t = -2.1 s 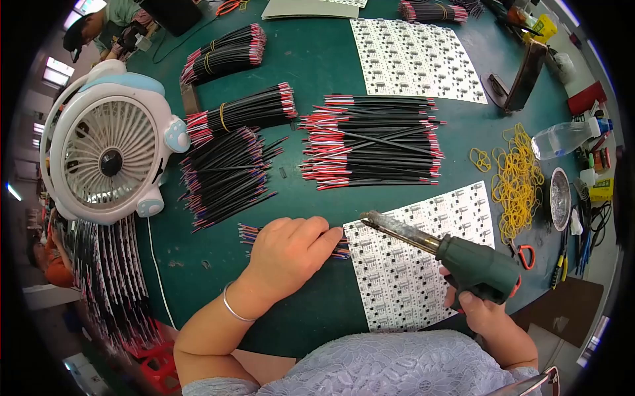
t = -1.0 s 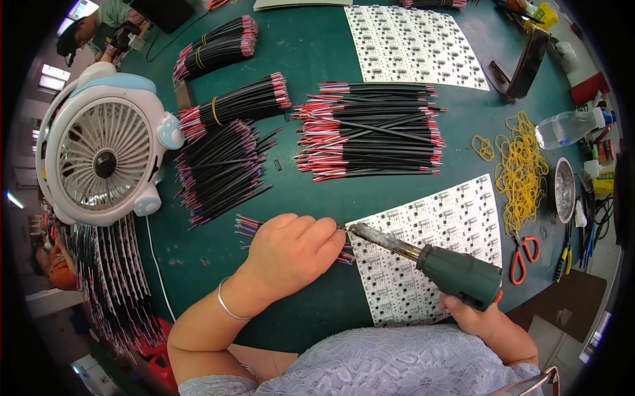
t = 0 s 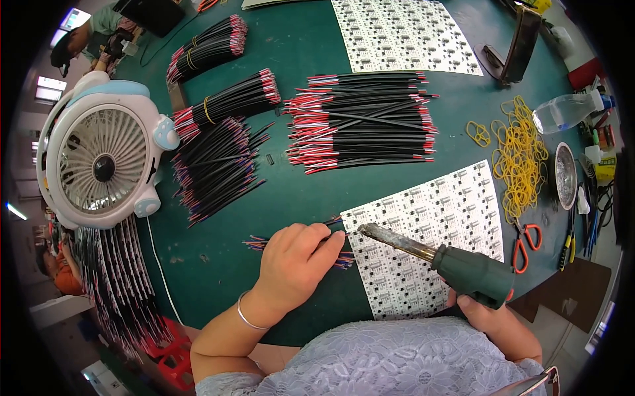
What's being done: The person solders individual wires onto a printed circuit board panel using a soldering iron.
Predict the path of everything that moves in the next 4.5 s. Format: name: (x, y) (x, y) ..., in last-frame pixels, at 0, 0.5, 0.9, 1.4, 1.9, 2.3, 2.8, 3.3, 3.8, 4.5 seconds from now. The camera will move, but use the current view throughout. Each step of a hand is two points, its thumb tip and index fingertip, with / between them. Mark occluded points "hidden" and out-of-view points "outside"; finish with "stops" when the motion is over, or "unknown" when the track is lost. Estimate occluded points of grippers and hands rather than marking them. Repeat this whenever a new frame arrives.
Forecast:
green soldering gun: (462, 270) (449, 272) (469, 273) (452, 277) (491, 254) (515, 229) (505, 245) (520, 268) (460, 293) (444, 299)
bunch of black wires with blue and red tips: (298, 251) (299, 254) (300, 255) (301, 258) (301, 259) (296, 245) (280, 265) (282, 276) (289, 291) (289, 287)
left hand: (329, 248)/(338, 236) (327, 249)/(336, 237) (327, 250)/(337, 237) (329, 257)/(340, 244) (330, 258)/(340, 245) (323, 241)/(332, 233) (306, 261)/(314, 257) (310, 272)/(315, 265) (315, 289)/(327, 277) (316, 286)/(327, 275)
right hand: (450, 302)/(445, 282) (440, 306)/(441, 275) (455, 301)/(448, 274) (444, 309)/(443, 284) (485, 291)/(473, 247) (506, 259)/(502, 225) (493, 278)/(492, 240) (498, 306)/(489, 254) (445, 314)/(440, 300) (434, 328)/(434, 302)

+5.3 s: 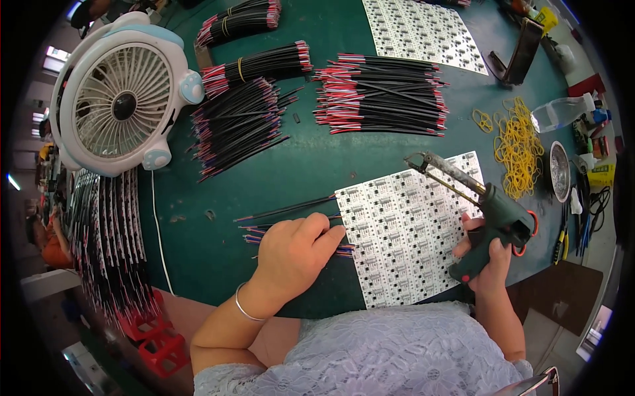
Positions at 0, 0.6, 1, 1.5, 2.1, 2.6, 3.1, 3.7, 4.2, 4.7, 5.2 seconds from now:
green soldering gun: (501, 210) (481, 252) (453, 262) (456, 266) (473, 267) (452, 282) (445, 279) (491, 238) (493, 227) (446, 280) (462, 272)
white circuit board panel: (413, 232) (413, 232) (413, 232) (413, 232) (416, 220) stops
bunch of black wires with blue and red tips: (298, 243) (299, 243) (299, 243) (299, 245) (301, 260) stops
left hand: (324, 242)/(338, 231) (327, 242)/(339, 230) (333, 239)/(339, 230) (330, 242)/(338, 230) (329, 254)/(335, 245) (331, 254)/(340, 244) stops
right hand: (496, 241)/(484, 207) (462, 283)/(453, 257) (451, 279)/(444, 260) (451, 287)/(446, 264) (463, 294)/(460, 260) (446, 301)/(441, 281) (441, 297)/(435, 281) (487, 268)/(469, 233) (488, 261)/(466, 229) (438, 306)/(438, 285) (447, 302)/(444, 275)

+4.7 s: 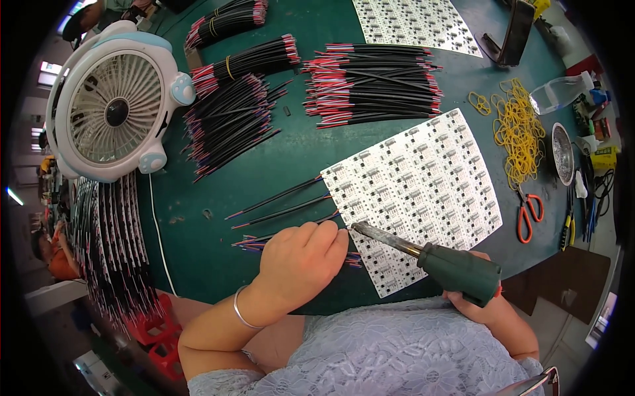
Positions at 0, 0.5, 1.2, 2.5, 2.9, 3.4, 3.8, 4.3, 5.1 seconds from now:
green soldering gun: (449, 269) (466, 260) (487, 202) (448, 270) (464, 270) (451, 270) (448, 277) (479, 271) (457, 282)
white circuit board panel: (413, 200) (413, 200) (406, 187) (409, 188) stops
bunch of black wires with blue and red tips: (301, 251) (301, 253) (303, 254) (302, 247) (302, 247) (301, 246) (301, 246) (300, 257) (307, 268)
right hand: (443, 297)/(442, 274) (452, 292)/(448, 264) (484, 237)/(464, 202) (446, 289)/(438, 270) (449, 288)/(444, 273) (447, 291)/(441, 275) (440, 305)/(439, 277) (460, 295)/(453, 274) (451, 298)/(446, 281)

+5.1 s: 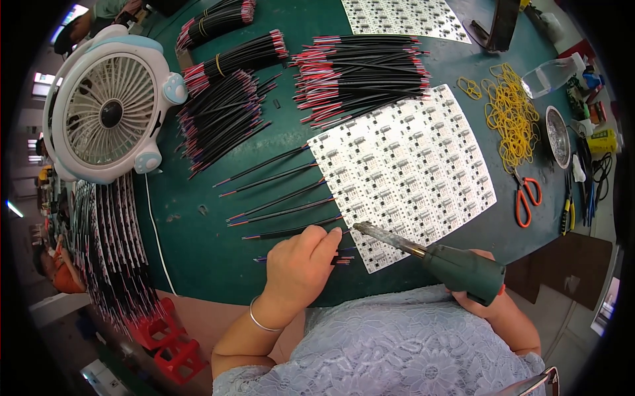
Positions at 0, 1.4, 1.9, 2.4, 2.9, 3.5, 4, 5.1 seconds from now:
green soldering gun: (456, 268) (486, 250) (452, 272) (446, 277) (466, 274) (468, 280) (455, 278) (459, 280)
bunch of black wires with blue and red tips: (304, 259) (301, 254) (301, 252) (301, 251) (301, 252) (311, 273) (312, 274) (309, 265)
left hand: (329, 249)/(336, 234) (326, 251)/(335, 237) (325, 252)/(335, 238) (328, 248)/(334, 238) (325, 252)/(336, 237) (339, 259)/(343, 249) (340, 260)/(344, 249) (335, 263)/(341, 253)
right hand: (451, 285)/(444, 268) (472, 281)/(459, 246) (446, 292)/(442, 271) (439, 298)/(444, 266) (448, 290)/(444, 272) (453, 304)/(453, 278) (445, 304)/(445, 286) (446, 304)/(447, 285)

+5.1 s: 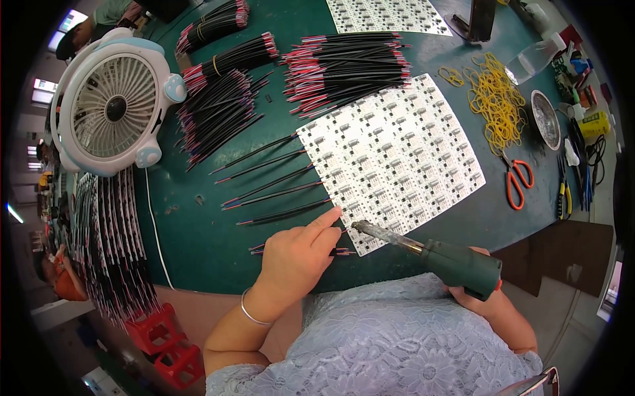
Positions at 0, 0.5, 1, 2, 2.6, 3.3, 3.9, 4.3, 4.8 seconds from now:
green soldering gun: (453, 264) (446, 266) (450, 267) (447, 264) (492, 207) (489, 167) (462, 278) (449, 280) (470, 279)
bunch of black wires with blue and red tips: (302, 251) (301, 251) (301, 251) (300, 251) (298, 252) (306, 262) (310, 269) stops
left hand: (327, 250)/(332, 238) (326, 251)/(332, 238) (327, 249)/(332, 238) (324, 254)/(333, 237) (324, 253)/(332, 236) (333, 257)/(337, 242) (334, 261)/(344, 250) stops
right hand: (443, 290)/(441, 269) (439, 292)/(440, 265) (441, 296)/(446, 257) (440, 291)/(439, 268) (490, 242)/(471, 207) (491, 192)/(468, 170) (448, 295)/(445, 279) (440, 302)/(437, 284) (449, 298)/(448, 277)

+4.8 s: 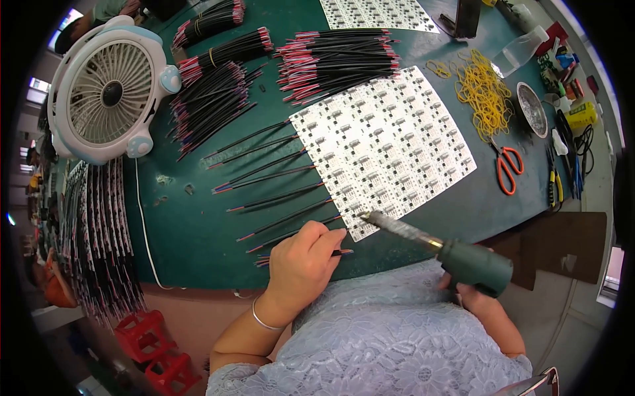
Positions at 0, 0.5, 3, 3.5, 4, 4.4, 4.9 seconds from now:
green soldering gun: (468, 263) (454, 268) (557, 163) (555, 171) (555, 156) (477, 115) (482, 124)
bunch of black wires with red and white tips: hidden hidden (339, 46) (339, 51) outside (193, 99) (205, 135)
left hand: (331, 249)/(339, 236) (328, 252)/(334, 239) (297, 53)/(304, 33) (353, 61)/(353, 50) outside (165, 74)/(176, 68) (186, 114)/(183, 100)
right hand: (449, 284)/(445, 264) (445, 284)/(446, 260) (548, 178)/(547, 163) (545, 186)/(546, 168) (551, 176)/(541, 157) (485, 132)/(463, 123) (486, 140)/(467, 132)

